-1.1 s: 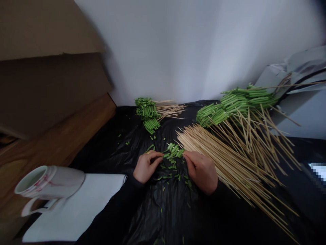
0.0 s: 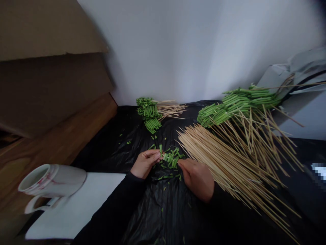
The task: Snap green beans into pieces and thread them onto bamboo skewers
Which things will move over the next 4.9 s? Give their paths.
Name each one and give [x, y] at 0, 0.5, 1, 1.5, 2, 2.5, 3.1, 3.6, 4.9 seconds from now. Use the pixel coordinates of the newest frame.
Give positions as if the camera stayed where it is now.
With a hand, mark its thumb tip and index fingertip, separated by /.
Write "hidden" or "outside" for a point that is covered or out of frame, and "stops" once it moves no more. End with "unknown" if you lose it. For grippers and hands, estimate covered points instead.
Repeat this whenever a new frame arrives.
bamboo skewer with green bean pieces: [173, 160] [178, 153] [183, 147] [181, 149] [180, 152] [178, 153] [181, 149] [180, 151] [174, 158]
short green bean piece: [161, 150] [169, 142] [175, 137] [173, 139] [171, 141] [169, 143] [173, 139] [171, 141] hidden
left hand: [163, 155]/[162, 153] [160, 150]/[160, 144] [153, 148]/[156, 143] [160, 152]/[163, 147] [159, 155]/[161, 154] [158, 150]/[158, 147] [169, 157]/[170, 156] [167, 156]/[168, 153] [163, 154]/[163, 151]
right hand: [182, 165]/[177, 168] [186, 158]/[181, 160] [191, 153]/[185, 153] [190, 155]/[184, 154] [188, 156]/[183, 156] [186, 158]/[180, 159] [188, 154]/[184, 155] [187, 156]/[182, 156] [182, 163]/[179, 168]

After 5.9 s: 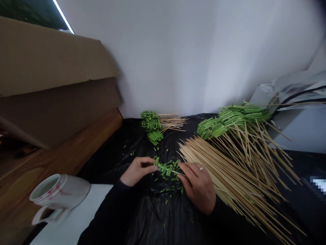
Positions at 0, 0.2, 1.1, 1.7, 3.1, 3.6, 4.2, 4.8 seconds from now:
bamboo skewer with green bean pieces: [170, 170] [156, 148] [157, 117] hidden hidden hidden hidden hidden
short green bean piece: [157, 161] [141, 139] hidden hidden hidden hidden hidden hidden
left hand: [159, 168]/[158, 166] [144, 146]/[143, 143] [149, 111]/[145, 110] [146, 128]/[147, 126] unknown
right hand: [182, 174]/[179, 165] [186, 170]/[184, 158] [189, 170]/[182, 158] [189, 170]/[182, 160] outside outside outside outside

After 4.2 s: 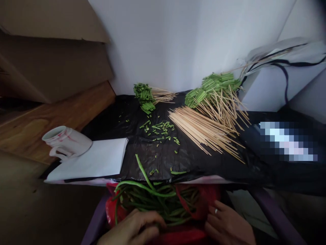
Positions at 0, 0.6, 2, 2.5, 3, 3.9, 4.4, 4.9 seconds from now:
red plastic bag of long beans: [162, 211] [161, 200] [161, 201] [163, 203] [167, 207] [131, 209] stops
bunch of long green beans: [155, 203] [168, 194] [171, 205] [148, 209] [51, 225] [108, 89] [153, 112] [160, 122]
right hand: [202, 223]/[208, 228] [219, 195]/[213, 180] [224, 201]/[206, 185] [221, 201]/[205, 185] [225, 222]/[205, 195] [155, 134]/[155, 132] [173, 113]/[172, 108] [171, 110]/[170, 105]

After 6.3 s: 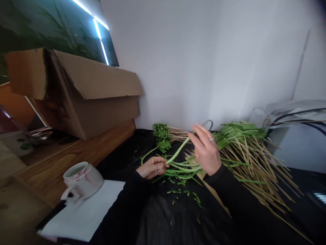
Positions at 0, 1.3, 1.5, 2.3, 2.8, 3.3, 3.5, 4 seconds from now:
single long green bean: [187, 140] [193, 140] [196, 138] [205, 150] [207, 159] [209, 156] [205, 154] [203, 154]
left hand: [166, 163]/[168, 167] [181, 174]/[181, 174] [182, 173]/[181, 172] [180, 169]/[177, 168] [174, 160]/[173, 161] [184, 187]/[184, 184] [180, 173]/[182, 173] [182, 172]/[184, 179]
right hand: [198, 142]/[185, 133] [184, 160]/[186, 160] [184, 160]/[187, 160] [186, 161]/[187, 160] [184, 161]/[186, 161] [188, 159]/[187, 159] [185, 166]/[185, 168] [182, 172]/[183, 171]

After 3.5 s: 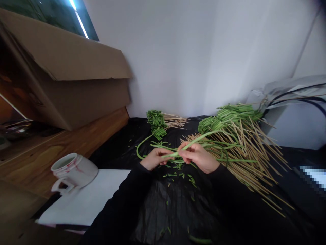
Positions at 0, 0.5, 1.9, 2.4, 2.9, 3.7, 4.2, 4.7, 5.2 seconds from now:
single long green bean: [200, 138] [198, 138] [204, 142] [198, 142] [191, 139] [199, 147] [196, 147] [191, 143] [195, 144]
handful of snapped bean segments: hidden hidden [163, 153] [167, 165] [170, 168] [161, 150] [166, 162] [169, 166] [166, 153]
left hand: [174, 158]/[176, 159] [176, 157]/[179, 163] [164, 143]/[163, 145] [177, 159]/[175, 164] [178, 162]/[178, 164] [162, 142]/[162, 145] [177, 159]/[176, 162] [178, 160]/[178, 163] [167, 144]/[167, 147]
right hand: [178, 152]/[179, 153] [176, 157]/[177, 157] [183, 144]/[184, 145] [176, 157]/[178, 157] [179, 150]/[179, 151] [180, 149]/[179, 149] [178, 156]/[177, 154] [179, 152]/[180, 153] [177, 153]/[178, 152]

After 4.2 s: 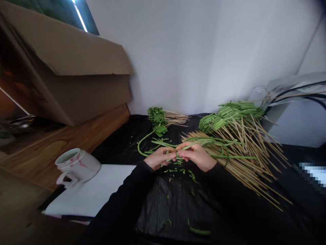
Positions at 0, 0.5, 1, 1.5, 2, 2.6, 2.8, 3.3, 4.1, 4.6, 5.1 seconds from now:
single long green bean: [196, 144] [192, 140] [196, 140] [193, 143] [191, 141] [192, 140] [196, 141] [198, 142] [196, 140] [192, 140] [188, 141]
handful of snapped bean segments: [167, 158] [169, 162] [166, 149] [166, 153] [170, 159] [172, 163] [170, 158] [167, 155] [168, 161] [168, 161] [170, 164]
left hand: [178, 155]/[176, 157] [179, 156]/[178, 159] [168, 141]/[167, 144] [171, 143]/[170, 150] [178, 158]/[175, 162] [178, 156]/[176, 157] [175, 150]/[174, 152] [172, 146]/[170, 149] [179, 156]/[177, 158] [176, 149]/[182, 153] [181, 157]/[180, 162]
right hand: [178, 152]/[177, 150] [180, 148]/[180, 149] [178, 149]/[178, 148] [176, 153]/[176, 154] [181, 147]/[180, 148] [181, 146]/[181, 149] [181, 147]/[179, 146] [182, 145]/[180, 144] [178, 150]/[179, 152] [182, 145]/[184, 150] [180, 148]/[183, 151]

